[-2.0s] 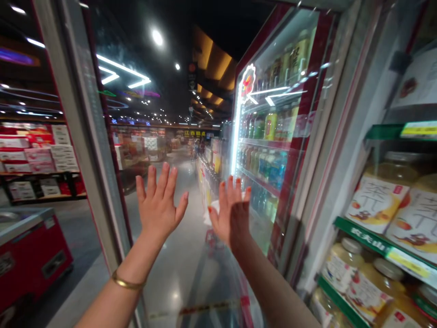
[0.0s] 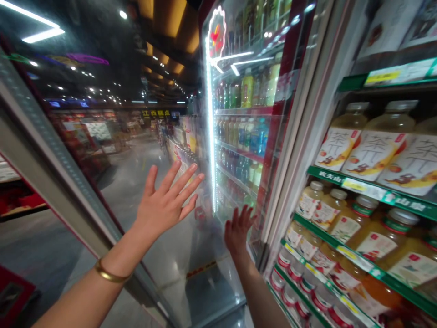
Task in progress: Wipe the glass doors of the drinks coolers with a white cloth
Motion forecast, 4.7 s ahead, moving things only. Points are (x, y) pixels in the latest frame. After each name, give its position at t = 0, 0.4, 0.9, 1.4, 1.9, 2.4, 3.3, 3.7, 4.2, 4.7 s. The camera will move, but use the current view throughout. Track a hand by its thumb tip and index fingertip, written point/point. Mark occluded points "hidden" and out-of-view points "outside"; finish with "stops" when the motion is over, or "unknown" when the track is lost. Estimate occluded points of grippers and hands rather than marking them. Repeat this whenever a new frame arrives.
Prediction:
white cloth: (208, 228) (210, 239) (224, 210) (243, 174) (221, 141) (185, 105) (243, 121) (257, 160) (246, 185) (223, 154)
glass cooler door: (181, 164) (181, 158) (177, 156) (176, 160) (180, 158) (181, 155) (182, 152) (181, 151) (185, 151) (185, 153)
left hand: (194, 195)/(204, 175) (195, 194)/(202, 174) (192, 194)/(202, 176) (175, 180)/(163, 153) (168, 189)/(140, 166) (167, 189)/(126, 169) (171, 180)/(157, 159) (173, 181)/(160, 159) (171, 183)/(160, 160) (169, 184)/(160, 162)
right hand: (226, 218)/(233, 206) (205, 230)/(211, 219) (224, 217)/(234, 207) (233, 171)/(249, 152) (205, 144)/(225, 116) (167, 113)/(186, 72) (229, 124)/(251, 97) (246, 164)/(266, 147) (236, 187)/(249, 175) (207, 167)/(210, 145)

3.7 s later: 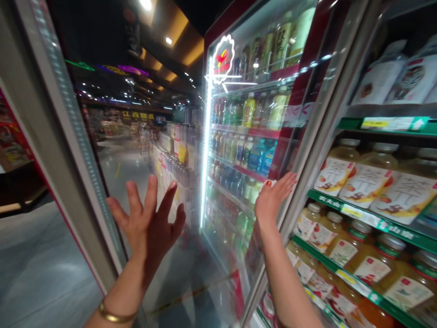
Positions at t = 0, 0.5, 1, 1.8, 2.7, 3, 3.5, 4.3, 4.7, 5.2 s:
white cloth: (271, 186) (259, 211) (239, 179) (247, 138) (146, 158) (158, 147) (266, 177) hidden hidden hidden
glass cooler door: (195, 173) (198, 173) (199, 176) (198, 182) (197, 191) (200, 188) (198, 185) (195, 183) (188, 182) (181, 188)
left hand: (179, 207)/(174, 185) (176, 210)/(173, 187) (175, 211)/(173, 189) (183, 213)/(172, 192) (170, 244)/(134, 239) (168, 241)/(137, 237) (174, 235)/(157, 223) (169, 245)/(155, 232) (172, 254)/(160, 238) (181, 257)/(174, 237)
right hand: (258, 188)/(281, 174) (246, 212)/(266, 202) (219, 191)/(225, 168) (222, 149)/(242, 116) (125, 175)/(125, 127) (121, 168)/(133, 109) (249, 178)/(286, 164) (232, 226)/(251, 218) (209, 242)/(223, 228) (216, 239)/(234, 227)

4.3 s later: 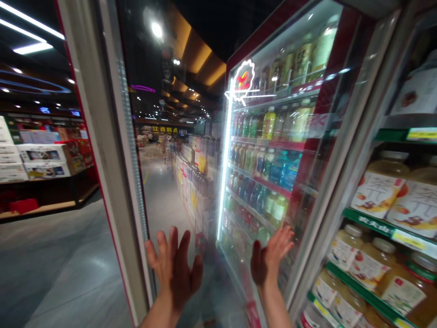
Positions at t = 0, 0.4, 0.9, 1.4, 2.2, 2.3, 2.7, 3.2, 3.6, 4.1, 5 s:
white cloth: hidden hidden hidden (256, 228) (300, 189) (275, 193) (294, 177) (268, 184) (277, 170) (267, 173) (251, 160)
glass cooler door: (218, 191) (213, 190) (208, 195) (207, 194) (234, 196) (236, 196) (230, 188) (232, 189) (238, 191) (242, 195) (245, 194)
left hand: (194, 249)/(185, 233) (197, 257)/(191, 238) (205, 261)/(202, 239) (207, 256)/(208, 234) (233, 224)/(246, 205) (232, 225)/(245, 205) (231, 223)/(244, 204) (229, 219)/(239, 199) (230, 217)/(239, 197) (229, 218)/(236, 198) (212, 213)/(210, 194)
right hand: (253, 239)/(274, 231) (230, 252)/(245, 238) (237, 250)/(256, 239) (242, 230)/(262, 210) (277, 206)/(291, 181) (262, 213)/(269, 188) (275, 194)/(289, 168) (258, 203)/(258, 181) (262, 184)/(264, 158) (254, 194)/(254, 170) (237, 183)/(232, 158)

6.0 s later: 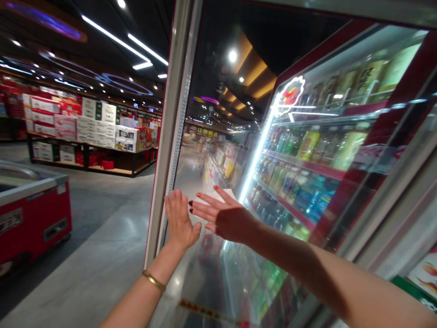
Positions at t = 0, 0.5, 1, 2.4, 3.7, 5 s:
white cloth: (222, 198) (209, 198) (266, 217) hidden (275, 206) (224, 192)
glass cooler door: (249, 200) (250, 200) (245, 193) (243, 191) (243, 191) (244, 201)
left hand: (202, 224)/(185, 198) (201, 221)/(188, 198) (224, 196)/(222, 174) (225, 201)/(224, 178) (222, 197)/(225, 179) (205, 214)/(195, 196)
right hand: (207, 214)/(193, 198) (202, 205)/(191, 190) (246, 216)/(246, 198) (259, 256)/(268, 243) (255, 217)/(249, 193) (216, 199)/(202, 185)

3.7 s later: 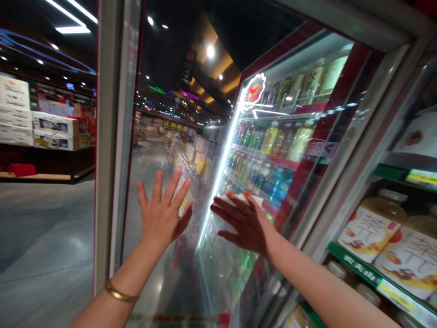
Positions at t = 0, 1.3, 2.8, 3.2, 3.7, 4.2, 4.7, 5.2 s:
white cloth: (244, 202) (190, 194) hidden (249, 240) (263, 241) (258, 211) (258, 196) (275, 183)
glass cooler door: (212, 191) (214, 200) (210, 188) (205, 186) (208, 194) (209, 196) (209, 196) (211, 192)
left hand: (189, 200)/(189, 180) (169, 222)/(154, 205) (187, 214)/(181, 194) (185, 218)/(177, 197) (185, 224)/(179, 201) (186, 232)/(179, 201) (185, 232)/(179, 202) (187, 219)/(180, 201)
right hand: (225, 217)/(218, 193) (180, 204)/(161, 190) unknown

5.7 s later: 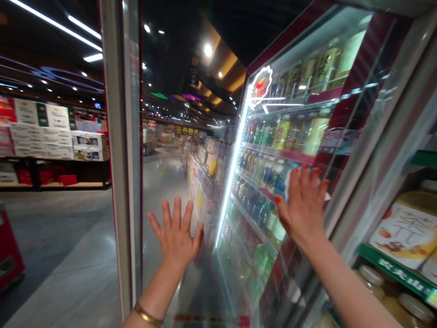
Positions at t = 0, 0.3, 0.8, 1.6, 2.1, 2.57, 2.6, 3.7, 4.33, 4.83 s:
white cloth: (300, 186) hidden hidden (224, 177) (190, 196) (198, 183) (185, 192) (234, 223) hidden hidden
glass cooler door: (222, 191) (222, 193) (226, 191) (228, 189) (226, 189) (228, 189) (228, 189) (219, 190) (212, 181) (216, 182)
left hand: (198, 221)/(190, 204) (198, 221)/(190, 203) (192, 230)/(183, 212) (184, 239)/(171, 226) (177, 249)/(162, 231) (175, 248)/(161, 230) (175, 249)/(161, 230) (184, 239)/(179, 224) (184, 239)/(178, 220) (212, 235)/(215, 214)
right hand: (268, 197)/(284, 172) (226, 230)/(224, 206) (223, 222)/(214, 201) (205, 197)/(202, 174) (184, 208)/(178, 189) (180, 198)/(175, 177) (176, 207)/(170, 188) (225, 231)/(226, 213) (236, 271)/(238, 254) (250, 266)/(272, 255)

